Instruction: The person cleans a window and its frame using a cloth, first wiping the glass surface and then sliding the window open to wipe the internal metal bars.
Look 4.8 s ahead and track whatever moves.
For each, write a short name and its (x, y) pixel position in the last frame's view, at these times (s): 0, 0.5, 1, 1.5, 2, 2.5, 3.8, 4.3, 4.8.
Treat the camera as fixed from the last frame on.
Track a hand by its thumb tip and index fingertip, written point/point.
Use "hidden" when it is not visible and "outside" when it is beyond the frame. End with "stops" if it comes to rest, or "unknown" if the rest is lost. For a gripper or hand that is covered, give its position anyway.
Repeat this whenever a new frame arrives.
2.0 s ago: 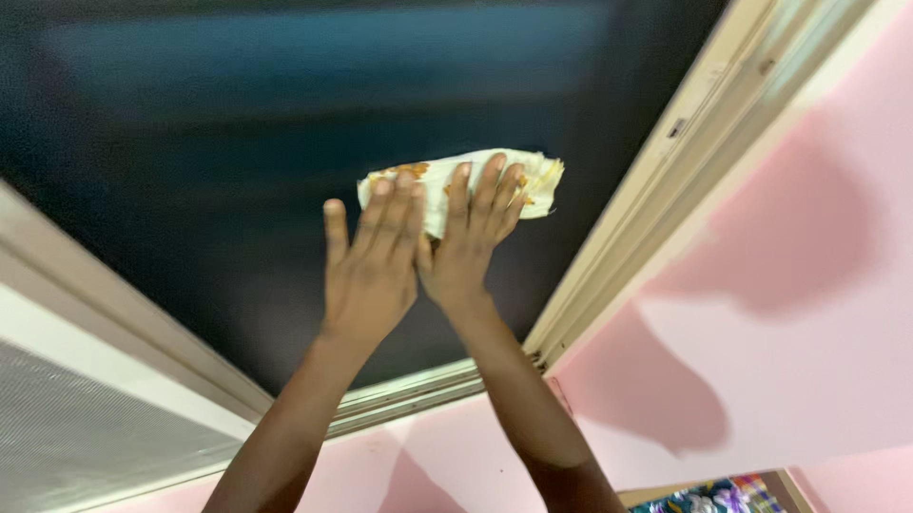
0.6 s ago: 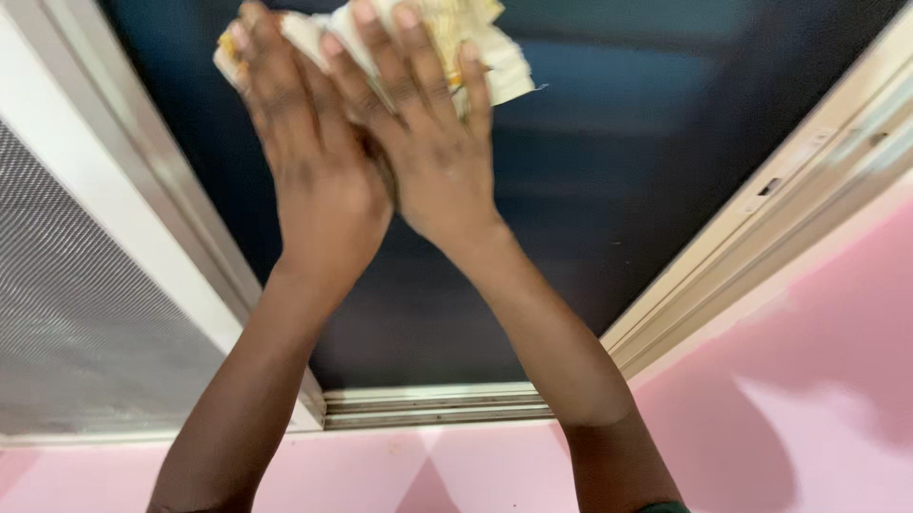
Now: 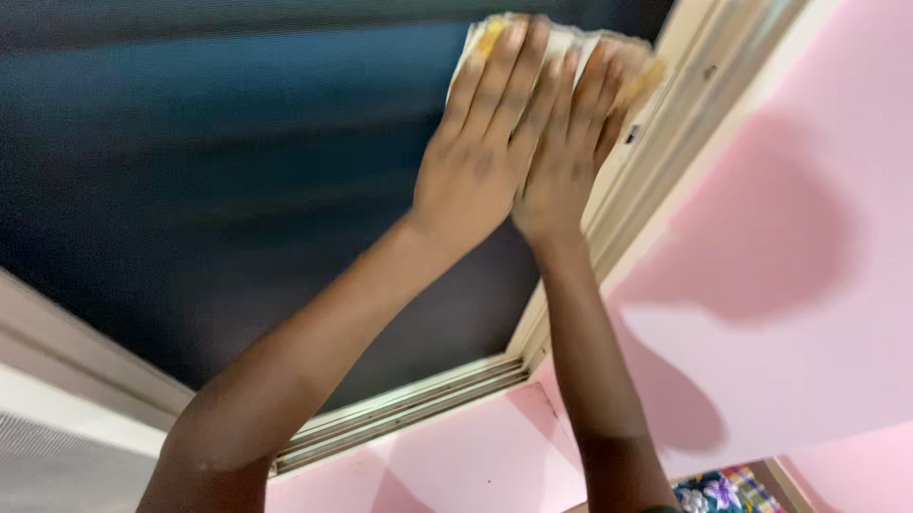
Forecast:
white cloth with orange print: (556, 64) (544, 225) (523, 228) (439, 300) (237, 231) (125, 227) (219, 383) (219, 233) (278, 304)
left hand: (530, 128)/(551, 49) (527, 263)/(547, 221) (491, 258)/(515, 220) (416, 330)/(420, 296) (228, 288)/(173, 254) (133, 326)/(85, 292) (219, 423)/(228, 399) (267, 319)/(245, 290) (297, 345)/(253, 324)
right hand: (519, 118)/(567, 62) (520, 248)/(562, 220) (491, 244)/(533, 215) (423, 318)/(444, 284) (226, 277)/(200, 234) (148, 288)/(113, 246) (220, 409)/(219, 367) (227, 283)/(224, 245) (280, 329)/(262, 305)

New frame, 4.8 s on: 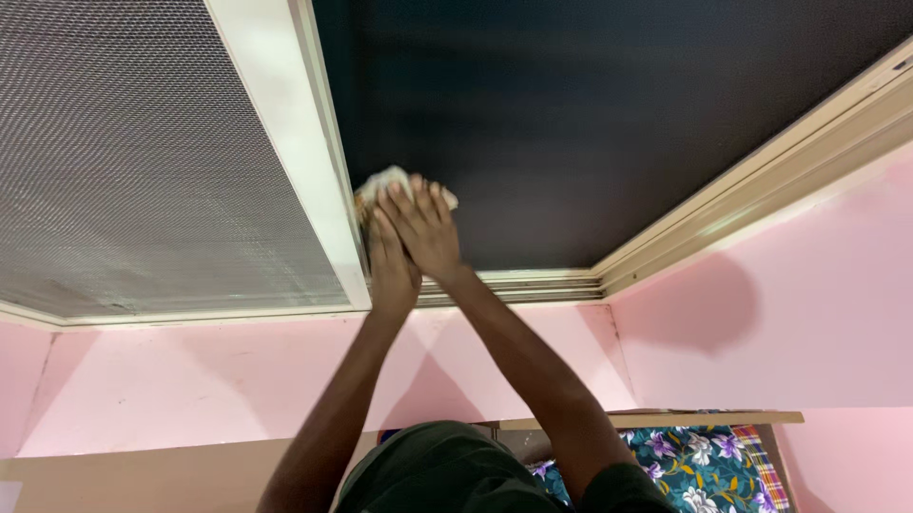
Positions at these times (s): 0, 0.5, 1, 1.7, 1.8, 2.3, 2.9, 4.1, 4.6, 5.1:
white cloth with orange print: (397, 191) (416, 234) (591, 157) (676, 186) (643, 216) (529, 268) (392, 273) (633, 315) (593, 349) (574, 338)
dark glass sliding window pane: (556, 114) (556, 114) (556, 114) (556, 114) (556, 114) (556, 114) (556, 114) (618, 124) (600, 109) (506, 85)
left hand: (406, 237)/(376, 203) (420, 268)/(402, 240) (570, 219)/(592, 182) (640, 237)/(674, 202) (612, 257)/(643, 225) (501, 301)/(518, 278) (395, 307)/(394, 273) (647, 301)/(653, 274) (605, 334)/(617, 313) (584, 323)/(596, 301)
right hand: (390, 216)/(380, 188) (418, 254)/(401, 237) (594, 192)/(609, 165) (676, 206)/(700, 186) (643, 231)/(662, 215) (523, 290)/(545, 268) (408, 294)/(408, 267) (845, 167)/(880, 155) (824, 139)/(860, 145) (679, 158)/(712, 107)

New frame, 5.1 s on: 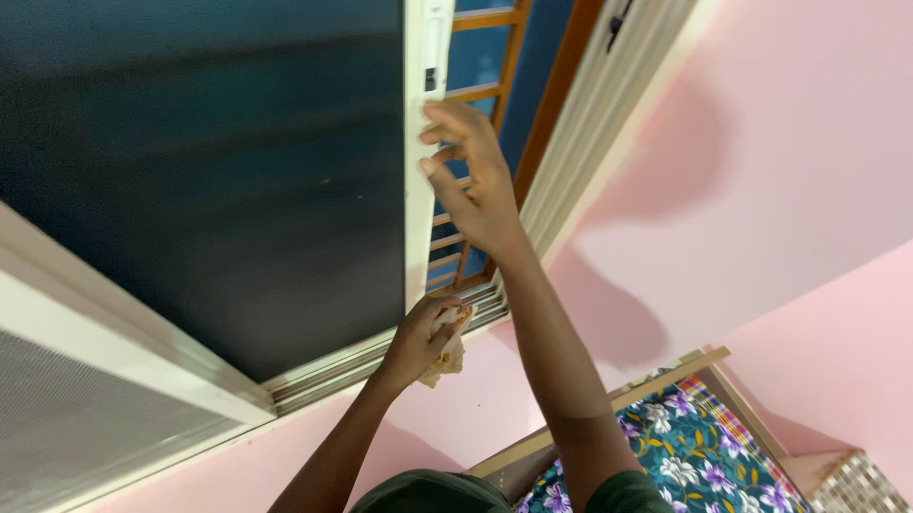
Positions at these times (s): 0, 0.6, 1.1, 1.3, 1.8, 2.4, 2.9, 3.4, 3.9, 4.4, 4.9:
white cloth with orange print: (448, 342) (373, 352) (347, 344) (340, 356) (332, 336) (350, 337) (403, 184) (409, 182) (212, 240) (422, 171) (418, 164)
dark glass sliding window pane: (235, 157) (97, 225) (29, 261) (73, 279) stops
left hand: (452, 325)/(455, 302) (374, 345)/(363, 329) (348, 347)/(337, 325) (345, 350)/(325, 329) (315, 324)/(298, 310) (326, 331)/(321, 288) (361, 192)/(357, 171) (402, 192)/(407, 144) (210, 246)/(199, 211) (420, 182)/(417, 140) (389, 190)/(392, 147)
right hand: (419, 170)/(426, 124) (224, 306)/(252, 230) (123, 371)/(126, 289) (163, 373)/(140, 323) (346, 345)/(342, 317) (358, 324)/(354, 300) (424, 156)/(460, 134) (421, 189)/(415, 141) (247, 234)/(211, 199) (445, 173)/(437, 139) (426, 171)/(439, 135)

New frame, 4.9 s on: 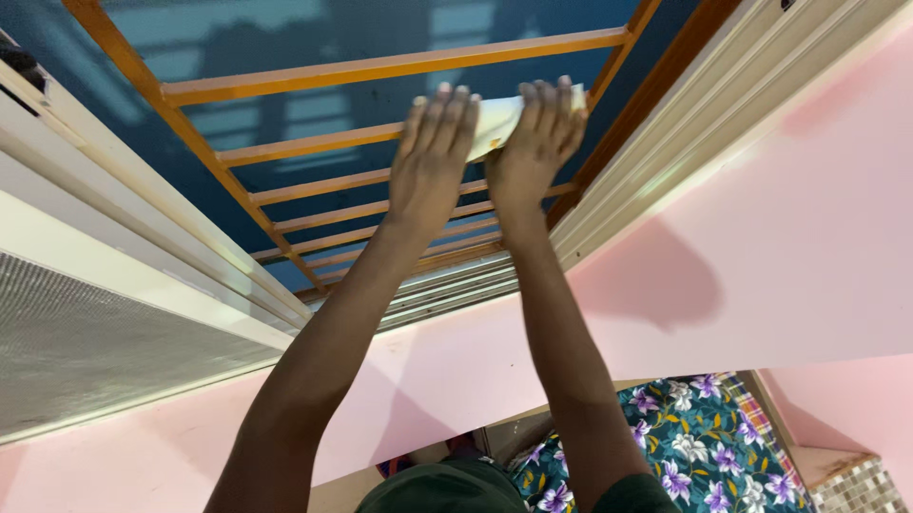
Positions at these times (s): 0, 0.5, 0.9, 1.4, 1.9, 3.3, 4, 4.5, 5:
white cloth with orange print: (495, 123) (338, 156) (512, 127) (280, 178) (408, 187) (483, 194) (395, 222) (450, 229) (321, 255)
left hand: (457, 150)/(471, 98) (336, 179)/(314, 126) (491, 146)/(501, 99) (273, 188)/(267, 150) (400, 211)/(390, 169) (470, 212)/(476, 174) (388, 245)/(378, 208) (434, 244)/(447, 216) (309, 285)/(308, 245)
right hand: (501, 132)/(525, 91) (383, 166)/(352, 122) (523, 138)/(520, 100) (319, 208)/(285, 142) (422, 214)/(411, 168) (492, 210)/(491, 171) (408, 249)/(401, 203) (473, 244)/(459, 206) (345, 272)/(316, 238)

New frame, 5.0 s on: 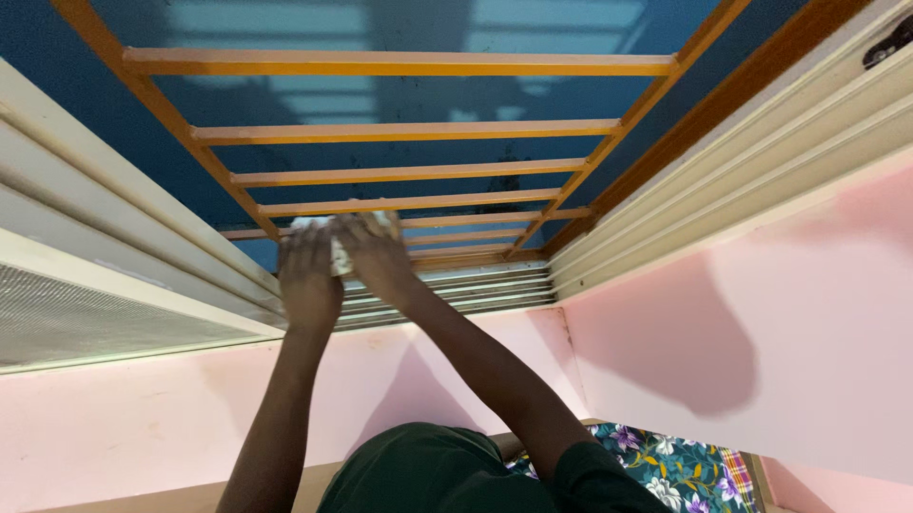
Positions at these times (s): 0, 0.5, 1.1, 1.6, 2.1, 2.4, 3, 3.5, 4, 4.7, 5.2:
white cloth with orange print: (340, 239) (494, 233) (360, 243) (478, 246) (353, 259) (469, 255) (379, 250) (441, 237) (446, 235) (431, 220) (480, 215)
left hand: (323, 266)/(329, 228) (474, 238)/(489, 211) (338, 266)/(347, 229) (455, 261)/(473, 237) (341, 278)/(345, 245) (458, 259)/(465, 231) (357, 271)/(371, 237) (421, 249)/(431, 214) (430, 255)/(440, 216) (419, 230)/(418, 191) (459, 228)/(474, 193)
right hand: (359, 260)/(338, 222) (512, 236)/(509, 208) (389, 256)/(363, 224) (505, 261)/(488, 225) (366, 265)/(356, 247) (486, 260)/(472, 234) (401, 263)/(383, 231) (470, 243)/(446, 216) (470, 245)/(463, 210) (465, 228)/(432, 199) (505, 232)/(496, 192)

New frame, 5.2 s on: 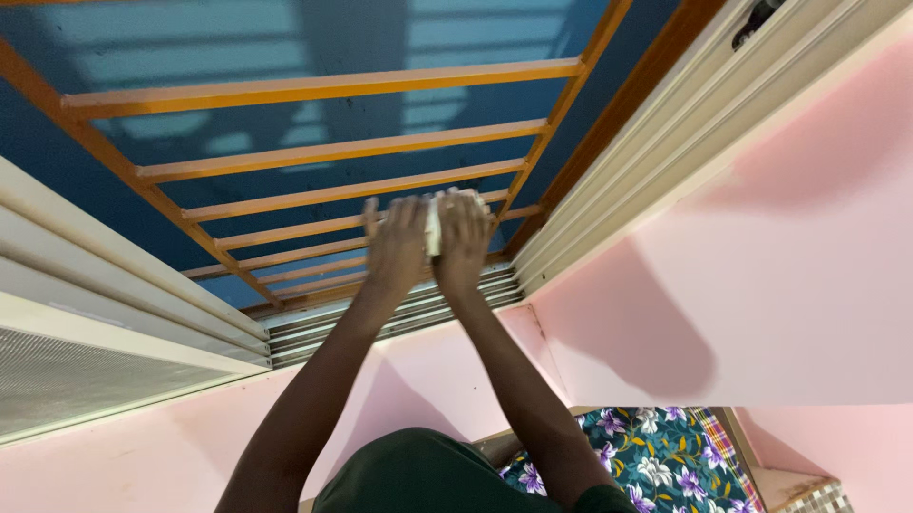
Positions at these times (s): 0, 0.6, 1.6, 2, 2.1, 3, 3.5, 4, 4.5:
white cloth with orange print: (432, 221) (261, 237) (301, 225) (278, 178) (334, 181) (253, 180) (365, 133) (487, 116) (226, 167)
left hand: (413, 236)/(423, 200) (275, 275)/(248, 229) (285, 270)/(287, 207) (265, 216)/(263, 158) (325, 200)/(318, 147) (229, 235)/(232, 165) (359, 147)/(340, 86) (456, 143)/(478, 84) (235, 222)/(204, 152)
right hand: (460, 234)/(444, 196) (298, 261)/(256, 233) (329, 256)/(300, 210) (322, 211)/(264, 166) (375, 205)/(326, 157) (289, 205)/(245, 169) (395, 154)/(368, 105) (490, 145)/(501, 79) (274, 204)/(214, 155)

